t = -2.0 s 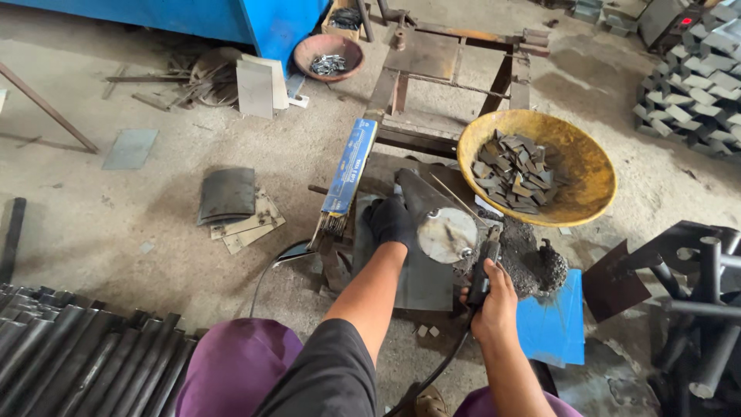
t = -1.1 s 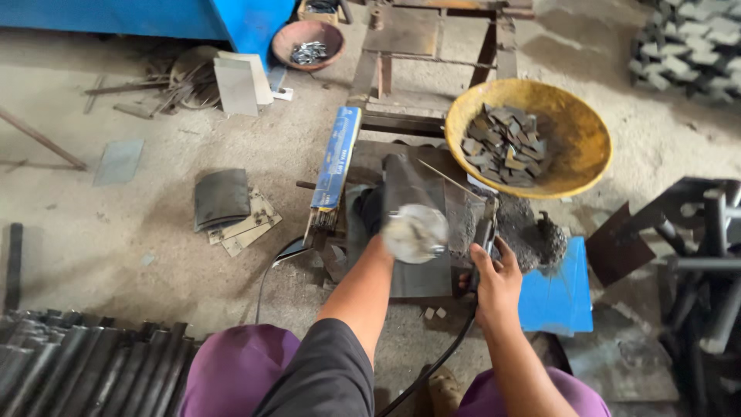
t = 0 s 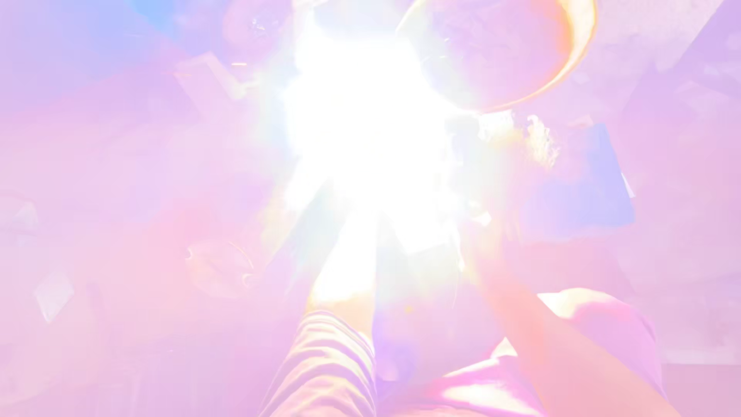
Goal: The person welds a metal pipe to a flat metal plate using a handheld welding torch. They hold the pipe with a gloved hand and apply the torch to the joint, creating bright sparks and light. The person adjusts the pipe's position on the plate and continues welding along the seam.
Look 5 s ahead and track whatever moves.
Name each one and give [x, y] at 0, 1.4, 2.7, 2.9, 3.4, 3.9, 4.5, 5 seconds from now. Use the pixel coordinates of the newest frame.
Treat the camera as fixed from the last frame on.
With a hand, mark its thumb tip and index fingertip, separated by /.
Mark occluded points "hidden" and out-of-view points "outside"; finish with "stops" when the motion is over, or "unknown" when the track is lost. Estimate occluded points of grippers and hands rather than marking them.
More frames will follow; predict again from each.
steel pipe with round end cap: [269, 211] [279, 219] [336, 169] [343, 158] [375, 140] [376, 153] [357, 137] [373, 132]
flat grey metal plate: [391, 214] [391, 214] [382, 204] [384, 206] [376, 213] [369, 220] [362, 214] [375, 207]
welding torch with electrode and cable: hidden [451, 194] [495, 188] [502, 195] [509, 200] [509, 208] [504, 174] [524, 171]
left hand: [358, 151]/[353, 153] [367, 158]/[360, 156] [355, 240]/[340, 236] [355, 244]/[353, 244] [349, 243]/[350, 241] [326, 248]/[304, 239] [339, 225]/[314, 216] [340, 233]/[316, 222]
right hand: [445, 199]/[463, 178] [447, 205]/[455, 193] [501, 187]/[495, 180] [509, 192]/[503, 188] [512, 201]/[514, 189] [509, 212]/[517, 195] [497, 189]/[515, 162] [519, 192]/[538, 164]

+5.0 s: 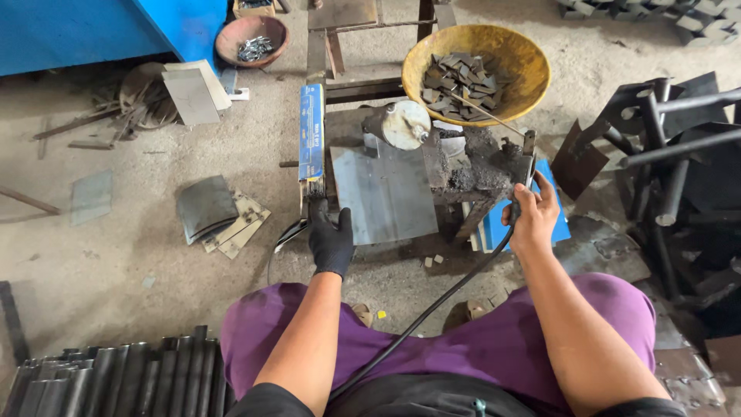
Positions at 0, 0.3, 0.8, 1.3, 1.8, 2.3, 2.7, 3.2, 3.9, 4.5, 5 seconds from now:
steel pipe with round end cap: [398, 124] [404, 115] [386, 101] [401, 138] [399, 125] [378, 154] [356, 167] [367, 184] [335, 209] [358, 203] hidden
welding torch with electrode and cable: [521, 174] [516, 177] [513, 181] [507, 184] [488, 190] [472, 191] [473, 186] [490, 182] [486, 185] [482, 192] [477, 191]
left hand: [347, 212]/[322, 200] [342, 214]/[320, 202] [350, 218]/[325, 203] [356, 218]/[334, 201] [384, 168]/[350, 126] [390, 157]/[383, 125] [353, 158]/[360, 147] [382, 168]/[380, 160] [355, 190]/[348, 183] [361, 194]/[352, 187] unknown
right hand: [518, 188]/[530, 171] [519, 186]/[522, 169] [510, 191]/[518, 176] [501, 194]/[513, 178] [476, 207]/[496, 184] [454, 209]/[481, 184] [462, 201]/[486, 183] [490, 193]/[497, 187] [490, 191]/[492, 187] [490, 192]/[488, 191] [488, 195]/[483, 193]

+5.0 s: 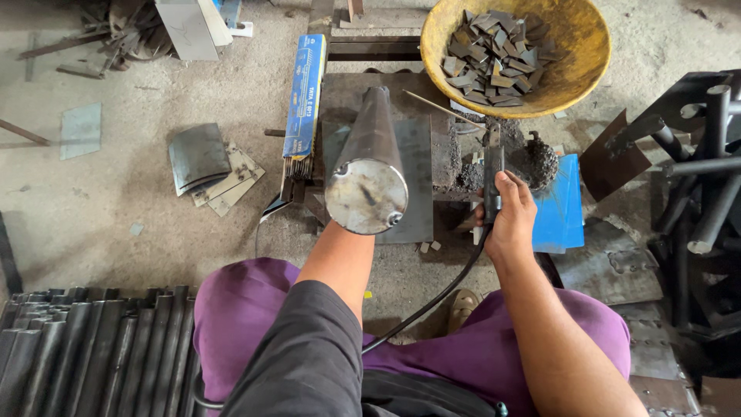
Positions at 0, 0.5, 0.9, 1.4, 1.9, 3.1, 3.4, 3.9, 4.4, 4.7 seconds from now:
steel pipe with round end cap: hidden hidden hidden hidden hidden [315, 168] [313, 167] [305, 165] [326, 166] [381, 163]
flat grey metal plate: [396, 178] [396, 178] [396, 178] [396, 178] [396, 178] [396, 178] [396, 178] [396, 178] [396, 178] [411, 205]
welding torch with electrode and cable: [492, 170] [489, 173] [485, 175] [482, 177] [477, 183] [467, 191] [464, 195] [492, 188] [499, 195] [511, 201]
right hand: [504, 176]/[499, 172] [502, 177]/[496, 172] [497, 176]/[491, 172] [495, 177]/[490, 173] [489, 181]/[479, 182] [489, 180]/[464, 192] [490, 180]/[461, 195] [520, 178]/[491, 184] [525, 183]/[497, 194] [533, 192]/[506, 203]

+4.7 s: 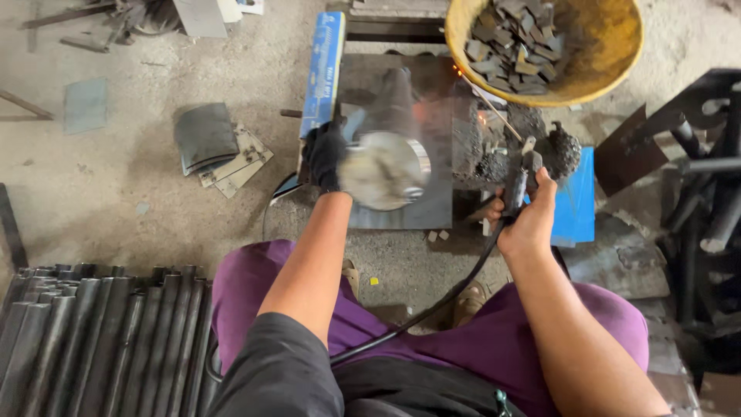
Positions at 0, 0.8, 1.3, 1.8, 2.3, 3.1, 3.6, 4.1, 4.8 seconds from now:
steel pipe with round end cap: [389, 141] [400, 138] [335, 134] [314, 139] [312, 137] [315, 127] [307, 127] [317, 124] [320, 122]
flat grey metal plate: [419, 183] [406, 193] [433, 175] stops
welding torch with electrode and cable: [521, 181] [499, 159] [474, 156] [472, 160] [472, 157] [474, 158] [474, 158] [483, 157] [479, 160]
left hand: [359, 144]/[346, 130] [410, 135]/[408, 84] [396, 141]/[385, 97] [387, 135]/[384, 100] [387, 133]/[379, 98] [390, 128]/[378, 89] [383, 127]/[373, 101] [391, 125]/[377, 86] [389, 127]/[381, 96]
right hand: [545, 171]/[516, 182] [473, 187]/[513, 155] [447, 188]/[483, 150] [452, 186]/[483, 156] [450, 184]/[484, 154] [451, 186]/[484, 154] [456, 180]/[485, 154] [459, 179]/[492, 154] [465, 176]/[486, 158]

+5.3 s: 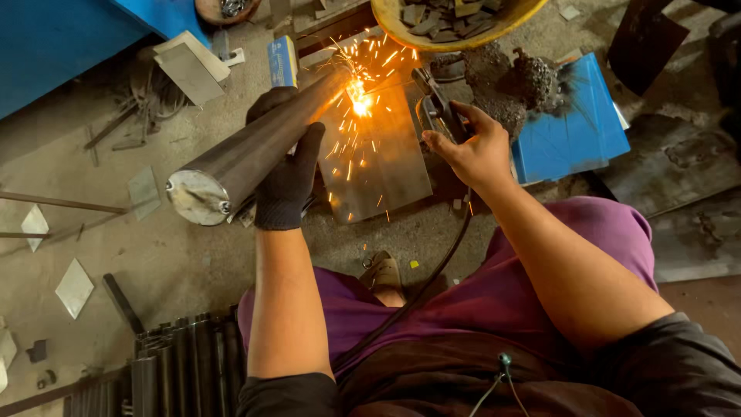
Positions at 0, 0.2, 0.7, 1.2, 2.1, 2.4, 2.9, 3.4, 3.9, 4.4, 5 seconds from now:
welding torch with electrode and cable: [441, 111] [440, 116] [433, 118] [437, 113] [438, 116] [441, 112] [434, 118] [440, 113] [436, 125] [433, 123] [421, 139]
left hand: [319, 131]/[291, 107] [322, 127]/[290, 98] [320, 126]/[293, 101] [323, 124]/[292, 99] [318, 128]/[303, 115] [322, 123]/[292, 100] [323, 123]/[292, 99] [322, 125]/[306, 112] [324, 130]/[287, 103] stops
right hand: [428, 135]/[450, 106] [426, 142]/[451, 114] [423, 141]/[444, 115] [423, 140]/[448, 109] [425, 140]/[445, 108] [430, 137]/[453, 109] [425, 140]/[448, 114] [428, 133]/[444, 107] [425, 147]/[445, 121] [422, 146]/[442, 120] [417, 179]/[428, 124]

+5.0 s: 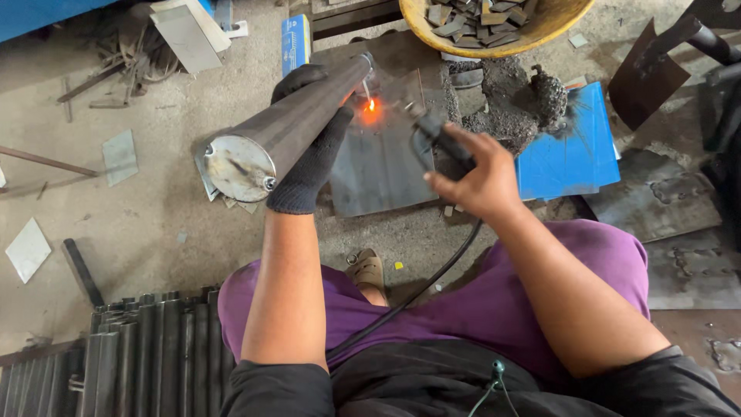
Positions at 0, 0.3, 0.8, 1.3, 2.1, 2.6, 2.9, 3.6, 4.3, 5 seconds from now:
steel pipe with round end cap: [287, 130] [283, 130] [289, 130] [289, 129] [293, 127] [293, 126] [293, 128] [297, 132] [298, 132] [459, 65]
flat grey metal plate: [381, 148] [381, 148] [381, 148] [381, 148] [381, 148] [381, 148] [381, 148] [381, 148] [381, 148] [424, 139]
welding torch with electrode and cable: [440, 139] [457, 122] [455, 125] [459, 120] [452, 126] [457, 129] [469, 114] [458, 133] [459, 130] [498, 147]
left hand: [351, 114]/[316, 76] [348, 115]/[310, 76] [354, 114]/[316, 75] [352, 117]/[314, 74] [350, 114]/[327, 75] [340, 117]/[319, 69] [356, 109]/[322, 68] [365, 115]/[326, 75] [355, 113]/[331, 84] [392, 189]/[384, 201]
right hand: [431, 178]/[450, 125] [442, 153]/[468, 116] [442, 154]/[468, 117] [455, 145]/[467, 106] [437, 156]/[462, 119] [436, 155]/[465, 112] [484, 122]/[484, 108] [472, 121]/[460, 132] [474, 117]/[466, 126] [503, 164]/[500, 130]

